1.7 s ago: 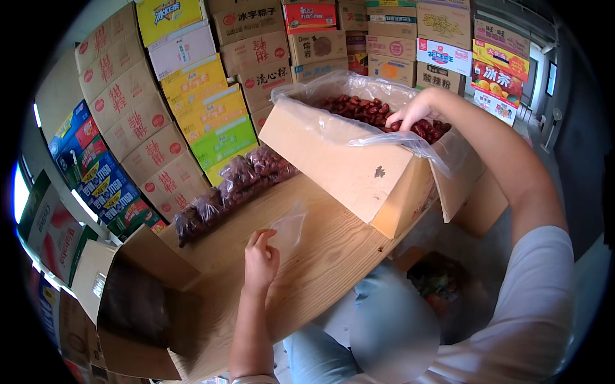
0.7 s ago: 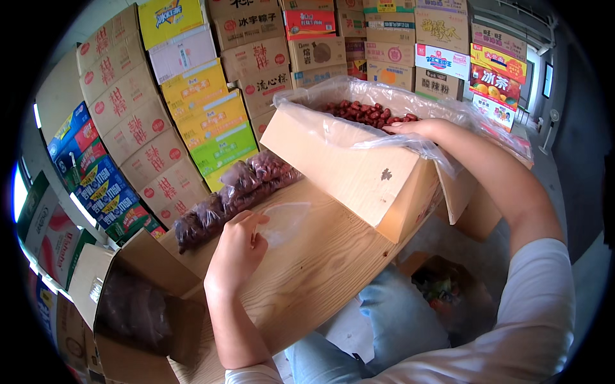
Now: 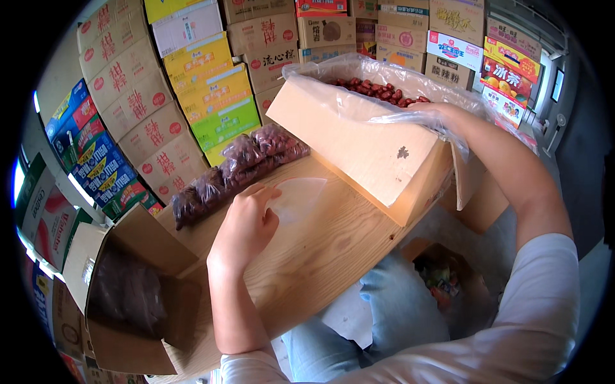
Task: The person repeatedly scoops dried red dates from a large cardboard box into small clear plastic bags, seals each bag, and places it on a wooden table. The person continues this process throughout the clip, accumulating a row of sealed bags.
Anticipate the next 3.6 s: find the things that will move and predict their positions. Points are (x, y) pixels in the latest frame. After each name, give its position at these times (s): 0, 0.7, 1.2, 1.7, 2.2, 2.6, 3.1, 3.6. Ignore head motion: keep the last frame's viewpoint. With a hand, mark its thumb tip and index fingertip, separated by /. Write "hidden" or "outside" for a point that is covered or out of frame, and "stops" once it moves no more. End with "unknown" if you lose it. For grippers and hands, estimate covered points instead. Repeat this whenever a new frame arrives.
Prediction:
small clear plastic bag: (299, 200) (308, 203) (306, 206) (302, 197) (294, 205) (289, 213) (287, 213) (284, 218)
handful of dried red dates: hidden hidden (428, 98) (332, 122) (286, 171) (286, 176) (290, 189) (283, 230)
left hand: (266, 215)/(276, 195) (275, 215)/(286, 197) (274, 216)/(287, 196) (274, 209)/(282, 186) (286, 202)/(288, 187) (286, 196)/(286, 184) (284, 194)/(283, 178) (279, 194)/(279, 176)

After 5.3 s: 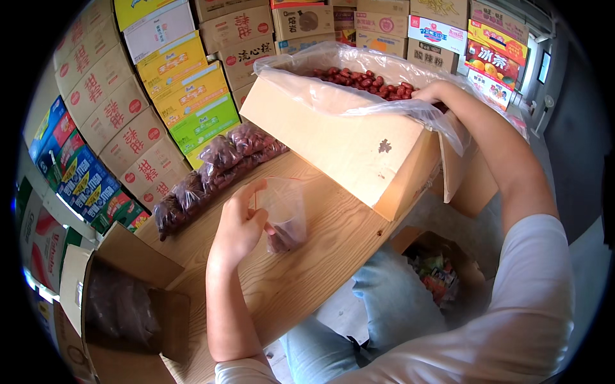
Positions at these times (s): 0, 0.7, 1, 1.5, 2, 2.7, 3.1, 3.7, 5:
right hand: (404, 111)/(412, 109) (406, 117)/(416, 120) (407, 117)/(418, 121) (400, 109)/(402, 112) (399, 120)/(377, 105) (397, 117)/(377, 105) (389, 112)/(377, 107) (383, 106)/(375, 110) (391, 55)/(396, 51)

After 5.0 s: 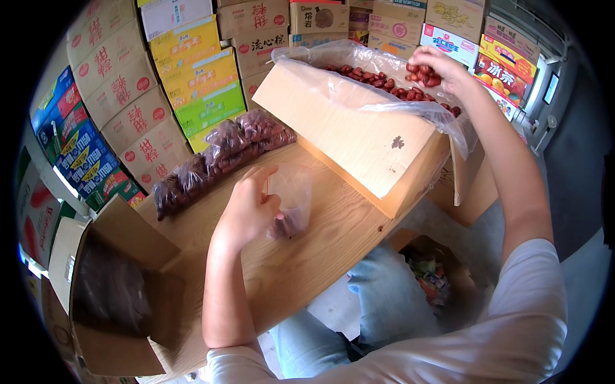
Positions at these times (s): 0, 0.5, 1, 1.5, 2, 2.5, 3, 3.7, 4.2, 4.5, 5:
small clear plastic bag: (290, 202) (288, 204) (282, 209) (280, 212) (288, 202) (287, 209) stops
handful of dried red dates: (423, 74) (289, 142) (276, 152) (275, 176) (288, 204) hidden hidden hidden hidden hidden hidden
left hand: (268, 200)/(276, 169) (271, 200)/(273, 169) (274, 190)/(275, 169) (273, 188)/(275, 164) (269, 196)/(276, 168) (257, 209)/(272, 179) (255, 210)/(271, 180) (255, 213)/(270, 183) (260, 210)/(270, 179) (263, 209)/(271, 180) (267, 210)/(276, 178)
right hand: (408, 59)/(413, 56) (266, 147)/(272, 126) (259, 160)/(265, 136) (259, 151)/(266, 150) (307, 64)/(301, 72) (369, 68)/(363, 59) (342, 91)/(342, 90) (363, 90)/(347, 105) (363, 102)/(372, 102) (396, 113)/(392, 114) (422, 128)/(390, 110)

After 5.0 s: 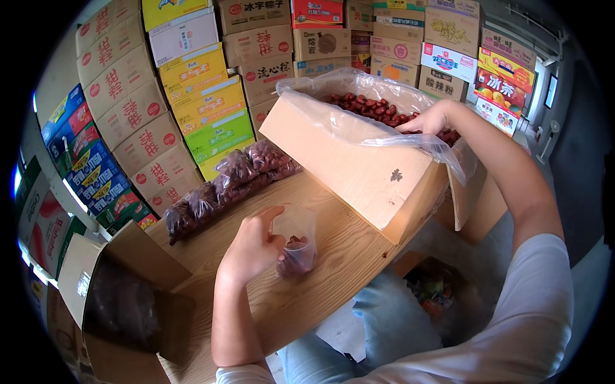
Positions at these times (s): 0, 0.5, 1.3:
right hand: (423, 155)/(391, 138) (411, 150)/(390, 132) (389, 137)/(385, 135)

